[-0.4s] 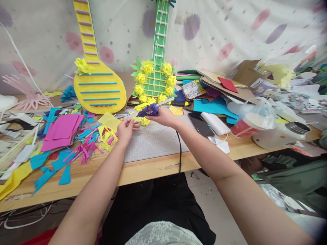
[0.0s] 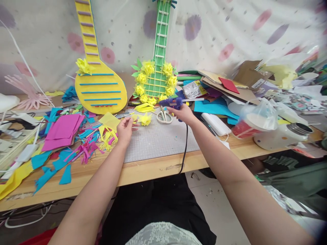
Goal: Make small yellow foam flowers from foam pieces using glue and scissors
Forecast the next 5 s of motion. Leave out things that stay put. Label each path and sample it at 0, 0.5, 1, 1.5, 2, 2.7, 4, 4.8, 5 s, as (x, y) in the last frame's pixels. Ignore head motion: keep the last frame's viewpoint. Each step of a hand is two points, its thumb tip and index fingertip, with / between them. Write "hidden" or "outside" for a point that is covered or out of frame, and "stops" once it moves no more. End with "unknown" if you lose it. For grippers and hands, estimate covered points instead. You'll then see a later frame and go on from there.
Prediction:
blue hot glue gun: (173, 103) (186, 110) stops
yellow foam petal: (134, 117) (132, 117) (137, 116) (142, 115) (142, 113) (141, 114) (146, 115) hidden hidden
left hand: (133, 118)/(133, 118) (131, 118)/(131, 118) (139, 118)/(139, 114) (145, 118)/(146, 113) (140, 112)/(138, 109) (135, 111)/(132, 112) (143, 117)/(139, 113) stops
right hand: (167, 108)/(170, 112) (180, 113)/(184, 116) (169, 117)/(172, 118) (148, 115)/(143, 112) (148, 116)/(145, 112) (149, 116)/(145, 114) (160, 118)/(153, 113) (156, 120)/(147, 116) (155, 121)/(146, 117)

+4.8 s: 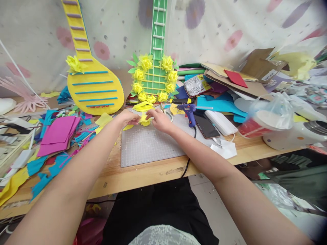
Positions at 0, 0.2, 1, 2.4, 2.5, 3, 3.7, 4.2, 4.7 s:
left hand: (143, 119)/(140, 115) (142, 117)/(138, 114) (142, 121)/(138, 114) (145, 123)/(140, 116) (145, 123)/(139, 116) (146, 119)/(141, 114) (146, 120)/(141, 118) (126, 114)/(124, 115) (129, 125)/(125, 121)
right hand: (155, 120)/(146, 116) (154, 121)/(144, 117) (155, 123)/(143, 118) (157, 123)/(144, 118) (158, 122)/(145, 116) (161, 121)/(151, 113) (166, 111)/(169, 111) (172, 111)/(172, 115) (183, 118)/(192, 125)

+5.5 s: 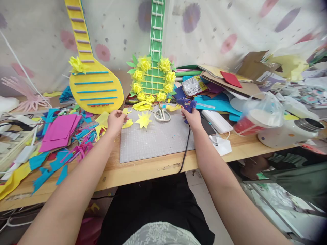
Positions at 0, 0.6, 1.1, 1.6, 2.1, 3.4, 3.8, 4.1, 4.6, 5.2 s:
blue hot glue gun: (188, 104) (171, 105) (160, 108) (159, 108) (159, 107) (159, 106) (182, 99) (183, 107) stops
yellow foam petal: (125, 112) (138, 114) (140, 114) (141, 115) (142, 115) (142, 114) (139, 111) (134, 109) (137, 108) (138, 107)
left hand: (126, 115)/(124, 114) (137, 115)/(135, 116) (139, 115)/(137, 115) (140, 115)/(138, 116) (139, 115)/(139, 116) (141, 114)/(140, 115) (138, 112)/(137, 112) (134, 109)/(133, 109) (137, 111)/(134, 111) (142, 114)/(143, 114)
right hand: (181, 109)/(183, 110) (167, 109)/(169, 115) (156, 115)/(159, 116) (155, 113)/(157, 114) (155, 113)/(157, 112) (156, 111)/(159, 111) (177, 103)/(177, 109) (179, 110)/(182, 112) (177, 121)/(185, 118) (144, 113)/(140, 108)

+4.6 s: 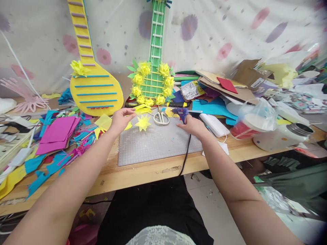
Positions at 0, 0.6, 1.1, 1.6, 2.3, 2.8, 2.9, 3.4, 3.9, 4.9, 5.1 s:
left hand: (137, 114)/(134, 114) (143, 117)/(143, 118) (142, 114)/(139, 112) (141, 118)/(137, 115) (141, 120)/(137, 118) (141, 118)/(138, 118) (142, 117)/(138, 118) (141, 122)/(138, 119) (143, 123)/(140, 120) (147, 121)/(145, 115) (146, 121)/(145, 115)
right hand: (175, 124)/(184, 122) (144, 116)/(140, 112) (143, 115)/(142, 109) (152, 115)/(147, 112) (150, 122)/(142, 119) (148, 122)/(142, 121) (148, 122)/(141, 122) (153, 121)/(144, 117) (164, 120)/(160, 114) (150, 122)/(154, 114) (149, 123)/(153, 114)

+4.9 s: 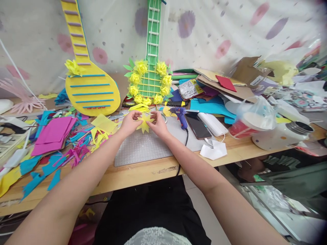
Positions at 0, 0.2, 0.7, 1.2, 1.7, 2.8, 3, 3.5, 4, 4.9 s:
white-handled scissors: (163, 118) (163, 118) (163, 118) (163, 118) (163, 118) (163, 118) (163, 118) (163, 118) (163, 118) (155, 115)
yellow foam flower: (145, 122) (145, 121) (143, 118) (142, 118) (141, 120) (140, 124) (139, 125) (138, 123) (134, 116) (129, 117)
left hand: (143, 120)/(142, 115) (142, 120)/(141, 114) (143, 120)/(138, 112) (142, 121)/(137, 113) (141, 121)/(137, 114) (142, 123)/(137, 118) (141, 121)/(136, 118) (139, 121)/(136, 117) (133, 114)/(132, 110) (127, 116)/(122, 114)
right hand: (146, 122)/(151, 114) (146, 122)/(150, 114) (145, 119)/(149, 109) (144, 120)/(146, 111) (145, 117)/(149, 110) (139, 126)/(145, 110) (140, 126)/(146, 109) (153, 119)/(157, 113) (155, 120)/(157, 114) (153, 116)/(158, 115)

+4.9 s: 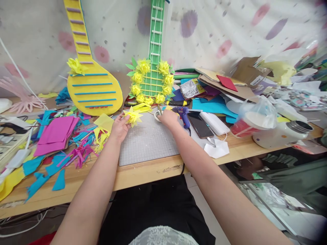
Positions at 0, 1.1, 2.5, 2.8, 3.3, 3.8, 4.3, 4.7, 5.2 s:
white-handled scissors: (159, 114) (155, 122) (157, 122) (157, 122) (158, 121) (163, 122) stops
yellow foam flower: (133, 117) (132, 116) (134, 118) (134, 118) (134, 119) (136, 120) (138, 122) stops
left hand: (131, 115)/(125, 114) (129, 117)/(124, 114) (131, 118)/(127, 115) (131, 118)/(127, 115) (131, 118)/(127, 115) (132, 119)/(130, 115) (135, 120)/(133, 116) stops
right hand: (156, 116)/(161, 114) (154, 130)/(163, 130) (155, 129)/(164, 129) (155, 129)/(164, 128) (156, 128)/(166, 127) (163, 129)/(171, 129) stops

